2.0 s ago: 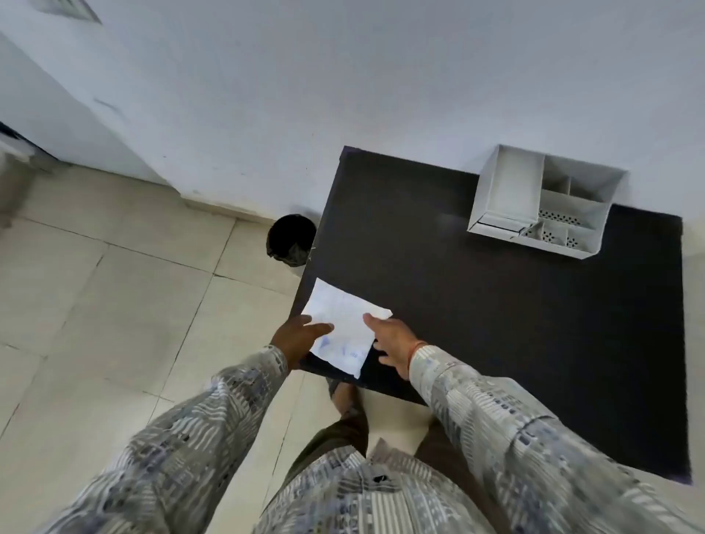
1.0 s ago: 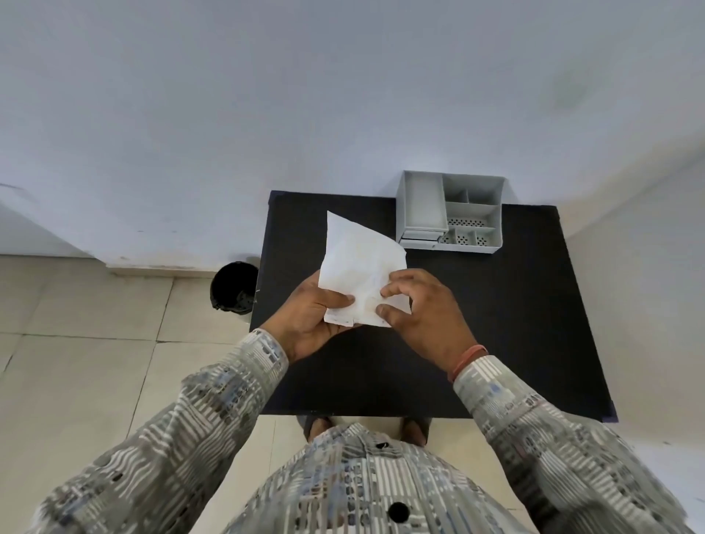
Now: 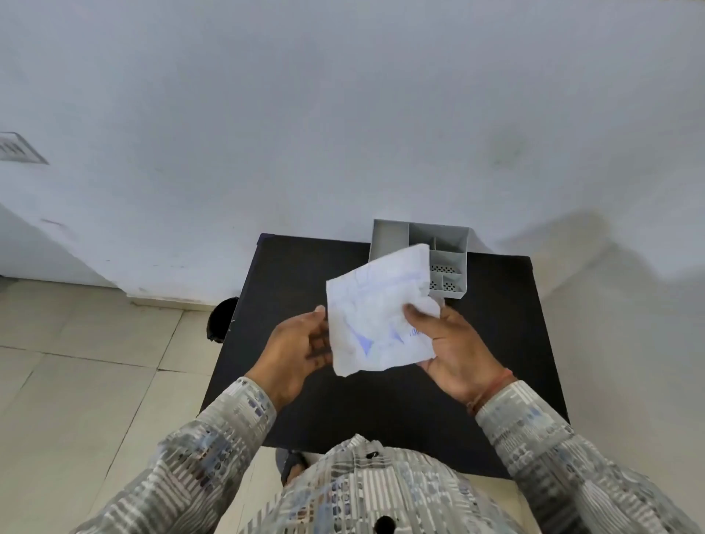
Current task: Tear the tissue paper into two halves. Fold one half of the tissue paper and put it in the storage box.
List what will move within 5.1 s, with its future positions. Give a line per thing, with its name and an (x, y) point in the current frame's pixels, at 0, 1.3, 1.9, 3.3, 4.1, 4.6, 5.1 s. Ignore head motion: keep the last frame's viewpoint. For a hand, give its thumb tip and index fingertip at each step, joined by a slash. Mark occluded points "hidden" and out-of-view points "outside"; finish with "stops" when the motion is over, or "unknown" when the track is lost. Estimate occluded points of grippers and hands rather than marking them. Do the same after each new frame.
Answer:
white tissue piece with blue marks: (380, 312) (347, 338) (285, 341) (271, 347) (271, 366) (267, 361) (267, 361)
plain white tissue piece: hidden hidden hidden (332, 382) (351, 377) (353, 350) (375, 315)
left hand: (322, 309)/(336, 318) (310, 312)/(308, 304) (272, 333)/(272, 326) (273, 349)/(276, 339) (257, 366)/(242, 339) (313, 370)/(335, 325) (384, 333)/(389, 314)
right hand: (403, 312)/(394, 306) (378, 351)/(365, 340) (323, 351)/(318, 350) (332, 380)/(334, 379) (356, 378)/(356, 371) (359, 345)/(360, 337) (393, 283)/(393, 253)

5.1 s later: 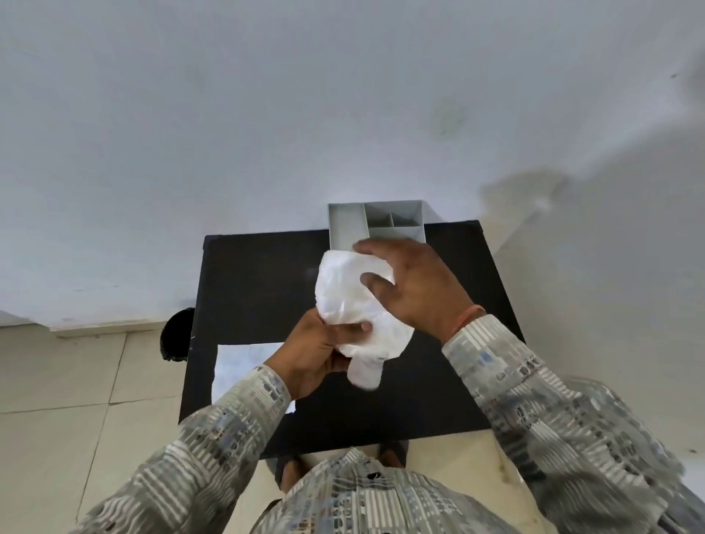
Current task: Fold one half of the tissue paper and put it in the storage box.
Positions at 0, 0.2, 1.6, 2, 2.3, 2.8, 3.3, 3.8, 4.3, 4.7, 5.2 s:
plain white tissue piece: (358, 308) (354, 282) (439, 345) (397, 338) (332, 298) (320, 292) (298, 338) (355, 307) (402, 295) (412, 285) (404, 274)
left hand: (370, 325)/(370, 303) (364, 314)/(367, 292) (430, 360)/(422, 334) (389, 350)/(382, 323) (339, 312)/(331, 288) (255, 230)/(250, 217) (276, 202)/(279, 200) (356, 331)/(343, 295) (346, 262)/(350, 270) (347, 265)/(347, 264) (349, 273)/(348, 275)
right hand: (373, 272)/(367, 241) (402, 322)/(405, 244) (406, 321)/(369, 255) (367, 286)/(347, 239) (359, 266)/(358, 254) (337, 315)/(328, 300) (321, 356)/(310, 344) (362, 316)/(367, 297) (415, 310)/(415, 292) (426, 296)/(423, 281) (416, 284)/(414, 270)

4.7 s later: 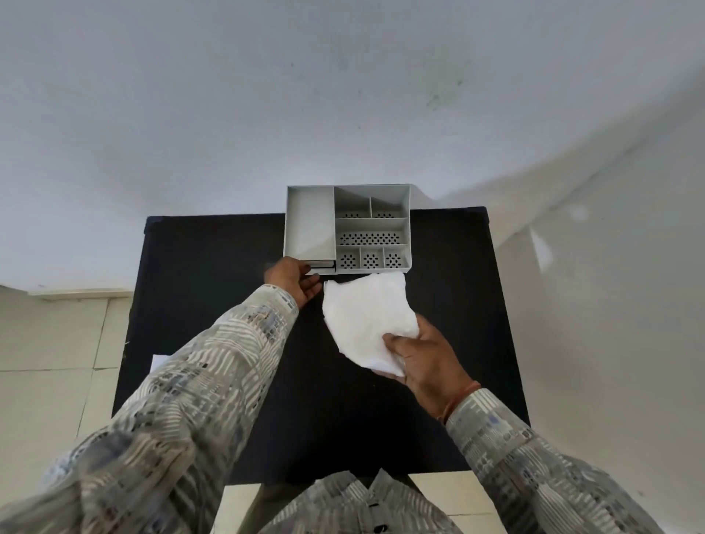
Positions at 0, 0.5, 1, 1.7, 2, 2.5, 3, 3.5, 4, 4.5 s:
plain white tissue piece: (369, 319) (362, 301) (348, 301) (335, 312) (328, 311) (302, 314) (303, 308) (308, 297) (310, 290) (311, 291)
small gray organizer drawer: (318, 265) (306, 270) (294, 284) (279, 288) (263, 282) stops
left hand: (303, 272)/(307, 267) (305, 282)/(308, 281) (298, 310)/(300, 307) (292, 327)/(294, 319) (275, 317)/(270, 324) (290, 335)/(276, 307) (287, 323)/(291, 307) (289, 312)/(290, 306) (284, 303)/(290, 301) (288, 297)/(294, 272)
right hand: (384, 338)/(385, 313) (376, 318)/(377, 294) (360, 319)/(364, 294) (345, 330)/(351, 304) (338, 328)/(345, 303) (323, 337)/(328, 301) (325, 321)/(314, 285) (332, 310)/(321, 299) (327, 309)/(325, 300) (316, 309)/(327, 278)

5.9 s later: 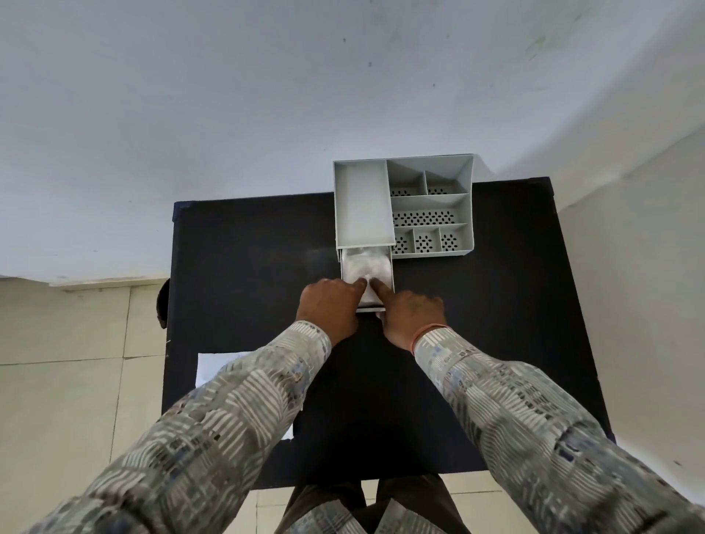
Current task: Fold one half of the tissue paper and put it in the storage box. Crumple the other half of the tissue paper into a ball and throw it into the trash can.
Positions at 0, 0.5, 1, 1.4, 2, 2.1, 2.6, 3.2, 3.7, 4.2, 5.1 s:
white tissue piece with blue marks: (217, 367) (217, 367) (217, 367) (217, 367) (224, 417) (210, 427) outside outside hidden outside (99, 295)
small gray organizer drawer: (367, 281) (369, 266) (365, 254) (362, 253) (364, 254) (364, 254) (364, 254) (364, 254) (364, 254) (364, 254) hidden
left hand: (352, 305)/(363, 271) (347, 277)/(358, 253) (355, 272)/(354, 255) (315, 302)/(310, 276) (261, 408)/(230, 374) (259, 405)/(228, 377) (195, 447)/(196, 425) outside outside outside (115, 290)/(119, 302)
right hand: (380, 310)/(374, 274) (395, 291)/(385, 250) (383, 290)/(379, 260) (372, 292)/(372, 267) (268, 399)/(276, 403) (259, 398)/(261, 402) (234, 434)/(220, 425) outside outside outside (160, 306)/(161, 307)

